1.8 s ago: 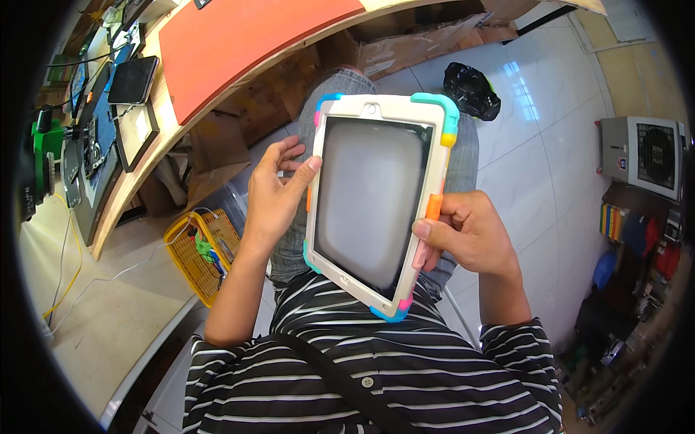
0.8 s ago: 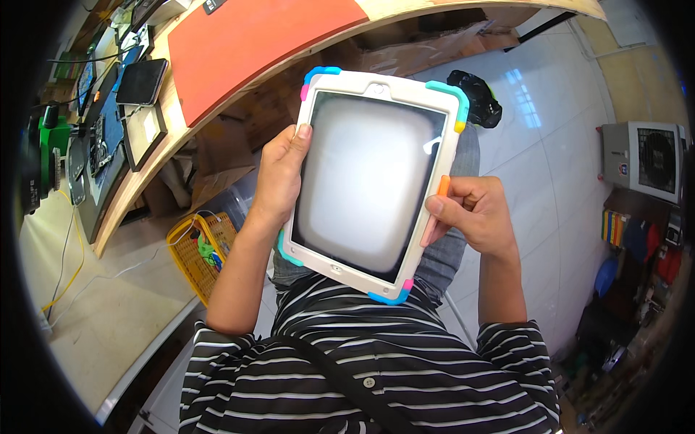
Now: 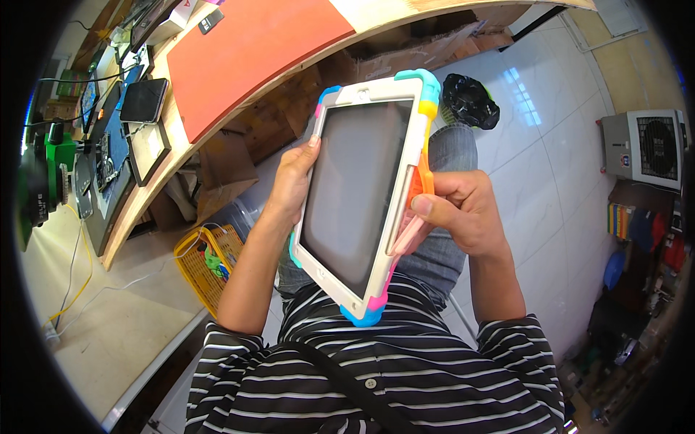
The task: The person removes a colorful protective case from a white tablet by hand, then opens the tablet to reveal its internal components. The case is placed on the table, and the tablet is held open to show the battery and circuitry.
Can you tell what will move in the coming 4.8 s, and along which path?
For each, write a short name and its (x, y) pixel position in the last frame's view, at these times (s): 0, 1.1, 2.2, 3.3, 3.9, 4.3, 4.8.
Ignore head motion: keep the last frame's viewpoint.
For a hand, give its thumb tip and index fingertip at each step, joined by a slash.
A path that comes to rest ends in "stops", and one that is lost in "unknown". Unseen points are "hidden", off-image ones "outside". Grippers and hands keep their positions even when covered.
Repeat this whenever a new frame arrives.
white tablet in colorful protective case: (356, 193) (336, 180) (351, 172) (351, 181) (354, 196) (349, 195) (348, 193)
left hand: (314, 134)/(339, 151) (320, 132)/(342, 147) (292, 130)/(318, 139) (298, 208)/(292, 220) (364, 162)/(369, 140) (361, 158)/(369, 138) (357, 152)/(367, 141)
right hand: (415, 198)/(395, 201) (357, 173)/(348, 195) (419, 181)/(401, 170) (412, 173)/(404, 154) (394, 183)/(394, 162) (395, 174)/(398, 162) (394, 182)/(400, 165)

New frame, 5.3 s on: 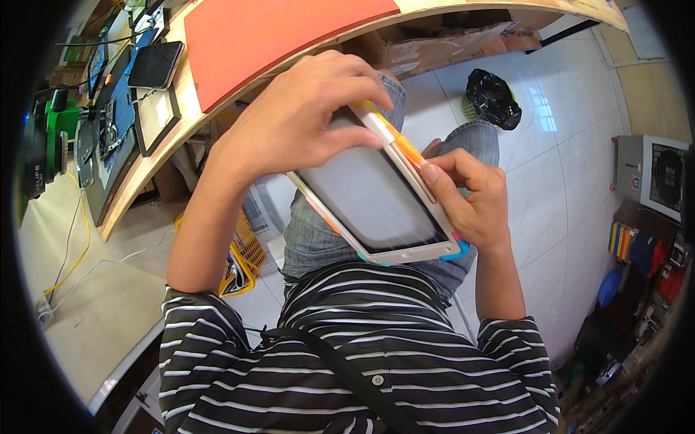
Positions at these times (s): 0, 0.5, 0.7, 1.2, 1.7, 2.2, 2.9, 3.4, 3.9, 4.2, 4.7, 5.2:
white tablet in colorful protective case: (371, 182) (373, 186) (372, 187) (374, 186) (378, 193) (379, 202) (401, 175) (376, 181) (362, 183) (342, 190) (339, 185) (343, 190)
left hand: (373, 142)/(386, 107) (375, 155)/(390, 131) (380, 156)/(396, 136) (386, 156)/(395, 135) (384, 163)/(398, 143) (376, 167)/(393, 153) (387, 141)/(387, 111) (354, 132)/(349, 107) (320, 141)/(320, 120) (336, 142)/(338, 120) (341, 139)/(339, 122) (354, 164)/(348, 141)
right hand: (421, 171)/(426, 170) (400, 173)/(409, 148) (402, 169)/(412, 155) (412, 157)/(417, 150) (416, 159)/(420, 162) (408, 151)/(410, 156) (438, 146)/(432, 119) (392, 134)/(386, 111) (413, 113)/(409, 102) (386, 146)/(381, 116) (381, 141)/(370, 117) (397, 129)/(394, 133)

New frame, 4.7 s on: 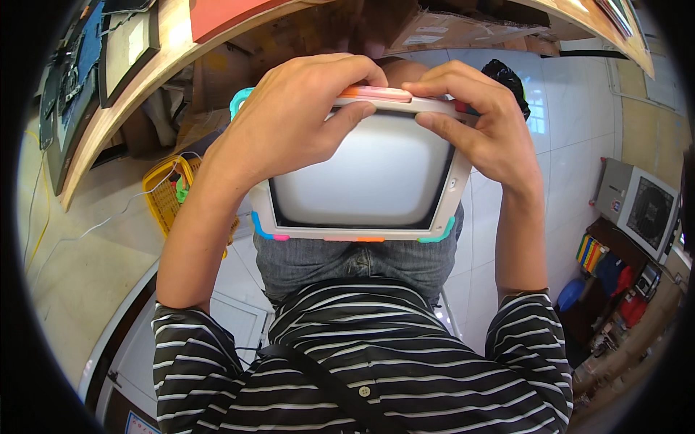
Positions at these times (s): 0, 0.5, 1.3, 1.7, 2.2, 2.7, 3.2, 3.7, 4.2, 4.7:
white tablet in colorful protective case: (362, 165) (376, 177) (413, 197) (414, 194) (387, 157) (398, 136) (387, 150) (391, 159) (381, 166) (376, 169)
left hand: (376, 108)/(377, 87) (398, 147)/(393, 115) (422, 189)/(460, 168) (425, 186)/(464, 160) (341, 113)/(390, 65) (368, 58)/(385, 37) (358, 71)/(368, 42) (450, 220)/(467, 170) (441, 267)/(468, 190) (445, 265)/(456, 201)
right hand: (422, 121)/(414, 89) (454, 114)/(444, 117) (497, 173)/(490, 152) (493, 174)/(494, 150) (475, 118)/(470, 84) (478, 182)/(477, 149) (465, 205)/(477, 169) (481, 223)/(480, 182) (478, 219)/(465, 192) (465, 218)/(458, 207)

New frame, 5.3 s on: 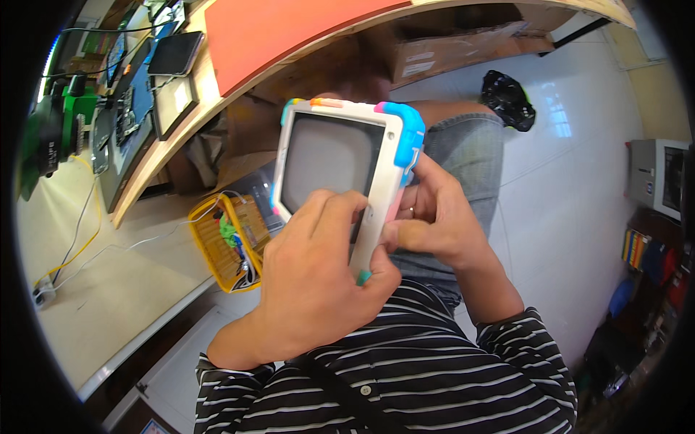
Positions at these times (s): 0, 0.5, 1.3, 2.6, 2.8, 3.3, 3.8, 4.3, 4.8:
white tablet in colorful protective case: (339, 174) (317, 177) (343, 170) (351, 168) (351, 167) (345, 158) (345, 149) (347, 157) (355, 149)
left hand: (366, 246)/(364, 202) (324, 251)/(317, 210) (379, 226)/(349, 183) (384, 231)/(397, 195) (372, 250)/(388, 232) (369, 240)/(382, 230) (364, 220)/(372, 209) (345, 223)/(361, 197) (293, 200)/(307, 186)
right hand: (386, 224)/(381, 158) (338, 242)/(339, 179) (385, 204)/(382, 146) (430, 204)/(412, 151) (437, 193)/(417, 137) (451, 165)/(422, 127) (452, 148)/(419, 129) (462, 154)/(427, 131) (489, 142)/(449, 118)

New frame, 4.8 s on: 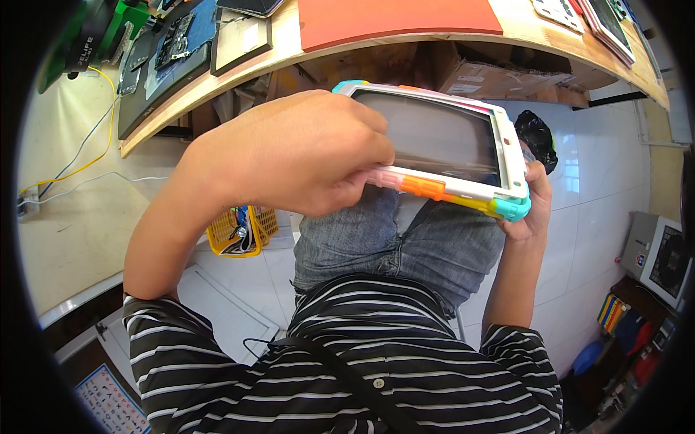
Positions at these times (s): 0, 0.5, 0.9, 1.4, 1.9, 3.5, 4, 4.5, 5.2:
white tablet in colorful protective case: (418, 143) (417, 145) (416, 148) (417, 142) (425, 147) (416, 147) (436, 150) (513, 194) (532, 203)
left hand: (350, 174)/(369, 164) (324, 187)/(334, 174) (329, 189)/(335, 175) (346, 180)/(350, 166) (345, 169)/(346, 148) (368, 176)/(345, 106) (426, 209)/(395, 132) (491, 256)/(499, 186) (505, 263)/(522, 200)
right hand: (527, 173)/(500, 142) (521, 173)/(494, 141) (523, 174)/(496, 141) (524, 171)/(501, 142) (521, 170)/(494, 139) (498, 206)/(484, 181) (523, 175)/(522, 161) (520, 244)/(534, 179) (535, 244)/(541, 202)

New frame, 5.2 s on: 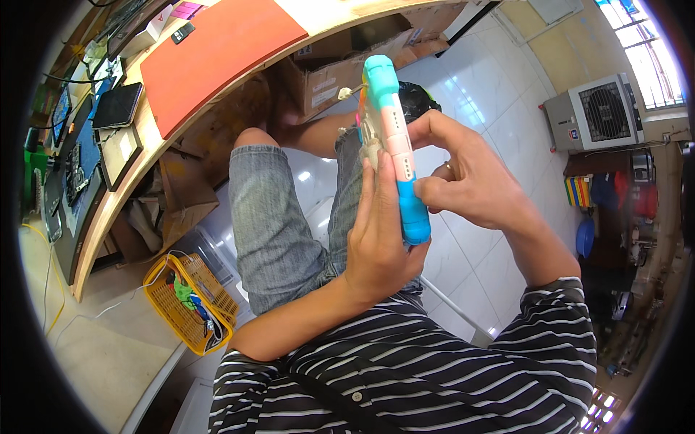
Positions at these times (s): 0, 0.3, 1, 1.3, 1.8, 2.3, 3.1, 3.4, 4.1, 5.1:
white tablet in colorful protective case: (395, 152) (401, 147) (389, 148) (387, 148) (329, 144) (337, 136) (371, 151) (390, 149) (400, 160) (419, 158)
left hand: (416, 215)/(379, 155) (438, 229)/(406, 158) (434, 234)/(380, 148) (431, 227)/(377, 144) (349, 199)/(313, 127) (370, 197)/(324, 127) (406, 229)/(352, 138) (424, 230)/(375, 140) (429, 248)/(388, 156) (463, 247)/(431, 161)
right hand: (414, 182)/(405, 146) (427, 185)/(421, 148) (411, 202)/(406, 121) (410, 192)/(394, 109) (365, 217)/(349, 178) (377, 212)/(350, 151) (404, 175)/(389, 124) (415, 186)/(398, 125) (425, 134)/(409, 115) (452, 125)/(456, 136)

